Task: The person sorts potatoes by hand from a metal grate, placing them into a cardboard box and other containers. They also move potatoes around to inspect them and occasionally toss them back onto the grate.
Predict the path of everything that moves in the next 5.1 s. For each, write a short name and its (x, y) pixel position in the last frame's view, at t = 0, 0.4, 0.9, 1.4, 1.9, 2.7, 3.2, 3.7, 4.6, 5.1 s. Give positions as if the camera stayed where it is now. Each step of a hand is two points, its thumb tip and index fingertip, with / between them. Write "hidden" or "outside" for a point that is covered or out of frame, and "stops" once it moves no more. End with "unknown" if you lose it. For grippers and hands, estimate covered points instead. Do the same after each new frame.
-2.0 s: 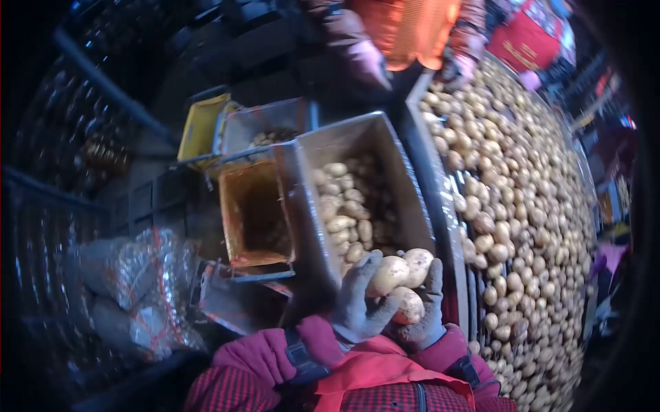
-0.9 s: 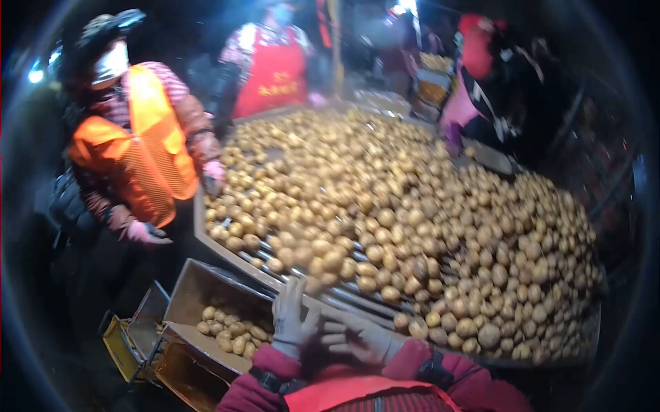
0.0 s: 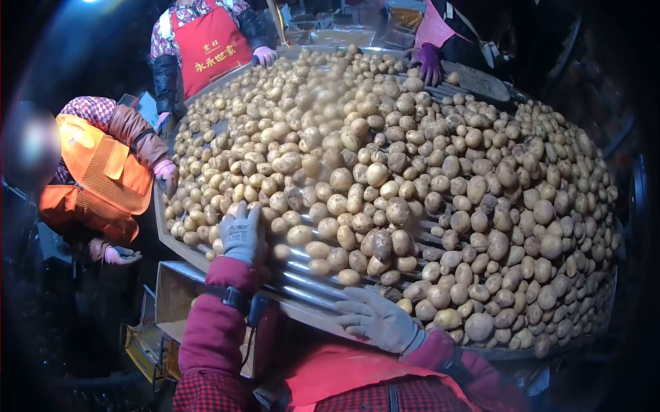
large round potato: hidden hidden hidden (329, 261) (352, 262) (357, 218) (327, 258) (194, 336) hidden hidden
large pale potato: hidden hidden hidden hidden hidden (351, 190) (322, 228) (177, 334) hidden hidden
left hand: (266, 228)/(262, 209) (347, 191)/(357, 167) (307, 178)/(311, 162) (309, 227)/(315, 196) (280, 141)/(285, 123) (342, 193)/(357, 165) (334, 275)/(335, 228) (167, 341)/(178, 323) (334, 265)/(339, 229) (318, 262)/(326, 233)
right hand: (364, 308)/(348, 293) (371, 296)/(348, 290) (342, 284)/(332, 271) (331, 239)/(317, 235) (338, 272)/(341, 240) (368, 179)/(336, 194) (328, 252)/(331, 225) (269, 297)/(262, 303) (329, 309)/(316, 305) (389, 203)/(387, 186)

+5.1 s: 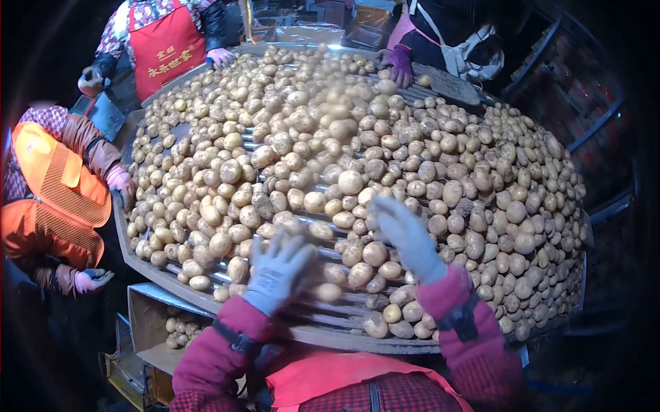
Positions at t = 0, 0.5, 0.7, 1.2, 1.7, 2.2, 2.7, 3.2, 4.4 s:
round tan potato: hidden hidden hidden hidden (376, 241) (380, 259) (328, 280) (338, 263) (279, 344)
pale oval potato: hidden hidden hidden hidden hidden (315, 281) (343, 303) (349, 289) (303, 361)
left hand: (304, 279)/(311, 249) (256, 258)/(252, 229) (312, 231)/(325, 205) (303, 221)/(308, 197) (347, 316)/(364, 296) (333, 292)/(316, 254) (269, 224)/(260, 189) (261, 164)/(256, 139) (252, 367)/(242, 337)
right hand: (382, 217)/(374, 198) (328, 222)/(327, 202) (395, 200)/(383, 189) (376, 265)/(371, 247) (383, 233)/(370, 230) (371, 278)/(371, 238) (346, 266)/(319, 270) (349, 253)/(326, 259) (284, 336)/(271, 341)

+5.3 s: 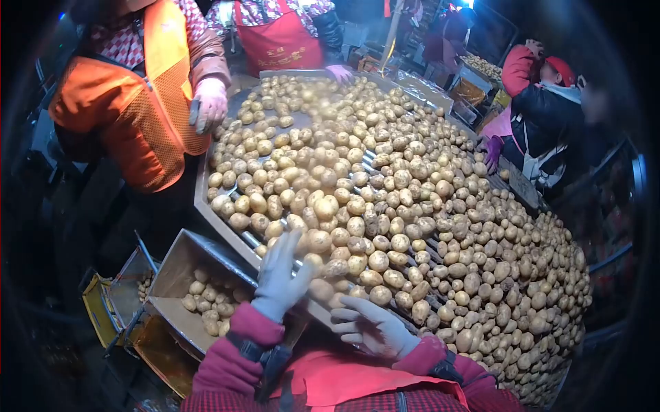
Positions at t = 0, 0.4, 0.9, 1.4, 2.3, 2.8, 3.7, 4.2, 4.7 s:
left hand: (307, 263)/(294, 231) (372, 270)/(380, 241) (330, 272)/(313, 239) (325, 272)/(315, 243) (330, 286)/(340, 277) (330, 288)/(341, 281) (241, 302)/(223, 287) (435, 252)/(448, 230) (427, 204)/(434, 192)
right hand: (357, 303)/(338, 301) (415, 272)/(409, 249) (410, 169)/(416, 152) (401, 192)/(406, 179) (423, 174)/(432, 161) (391, 217)/(399, 197) (374, 240)/(378, 224) (426, 290)/(426, 276) (451, 266)/(449, 257)

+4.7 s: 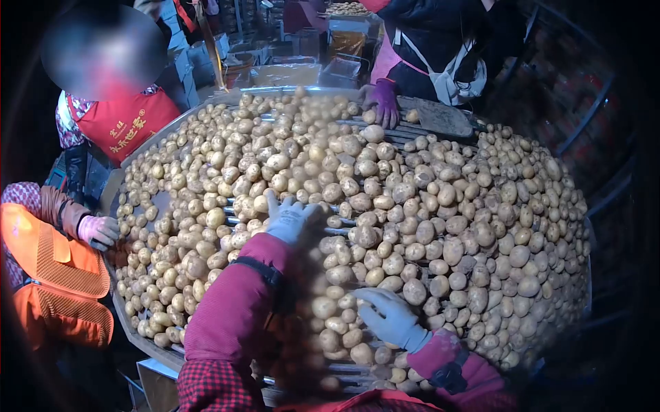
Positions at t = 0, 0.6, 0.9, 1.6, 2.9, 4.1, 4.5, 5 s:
left hand: (311, 231)/(315, 211) (218, 259)/(222, 238) (201, 263)/(192, 237) (267, 340)/(267, 322) (186, 394)/(180, 372) outside (284, 407)/(276, 393) (229, 319)/(218, 304)
right hand: (363, 307)/(358, 294) (365, 338)/(360, 322) (401, 311)/(399, 293) (357, 340)/(352, 322) (354, 338)/(346, 323) (352, 332)/(350, 314) (352, 368)/(349, 350) (367, 365)/(364, 352)

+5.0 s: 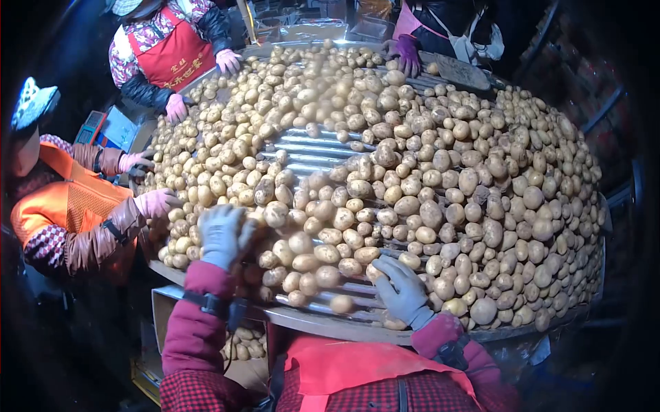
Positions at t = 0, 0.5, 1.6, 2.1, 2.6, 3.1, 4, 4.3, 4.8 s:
handful of small potatoes: hidden hidden hidden (389, 267) (391, 281) (401, 288) (404, 281) stops
left hand: (250, 224)/(242, 210) (316, 211)/(320, 191) (315, 218)/(324, 208) (308, 182)/(301, 166) (313, 187)/(311, 179) (428, 227)/(454, 206) (383, 247)/(396, 229) (376, 244)/(384, 220) (370, 245)/(391, 223)
right hand: (381, 279)/(379, 263) (385, 272)/(379, 259) (397, 262)/(390, 250) (406, 237)/(378, 246) (407, 250)/(376, 251) (414, 262)/(387, 263) (416, 258)/(386, 257) stops

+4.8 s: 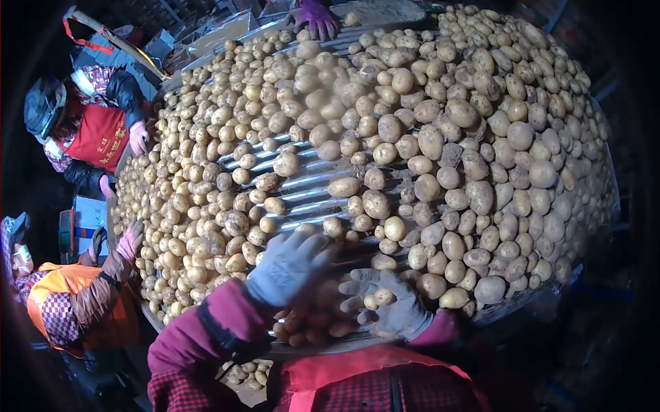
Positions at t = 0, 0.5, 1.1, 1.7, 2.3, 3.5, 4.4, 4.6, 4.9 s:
handful of small potatoes: (377, 300) (380, 296) (368, 298) (370, 292) (376, 291) (404, 349) (420, 327) (411, 333) (395, 342)
left hand: (323, 274)/(338, 242) (343, 265)/(354, 230) (328, 283)/(330, 244) (278, 256)/(284, 236) (332, 276)/(337, 243) (421, 263)/(437, 236) (401, 224)/(412, 201) (412, 348)/(429, 331) (321, 258)/(321, 234)
right hand: (386, 272)/(351, 276) (382, 281)/(354, 271) (385, 259)/(361, 272) (386, 259)/(360, 268) (394, 259)/(360, 261) (416, 321)/(381, 323) (440, 298)/(397, 297) (412, 299)/(389, 302) (404, 335)/(363, 314)

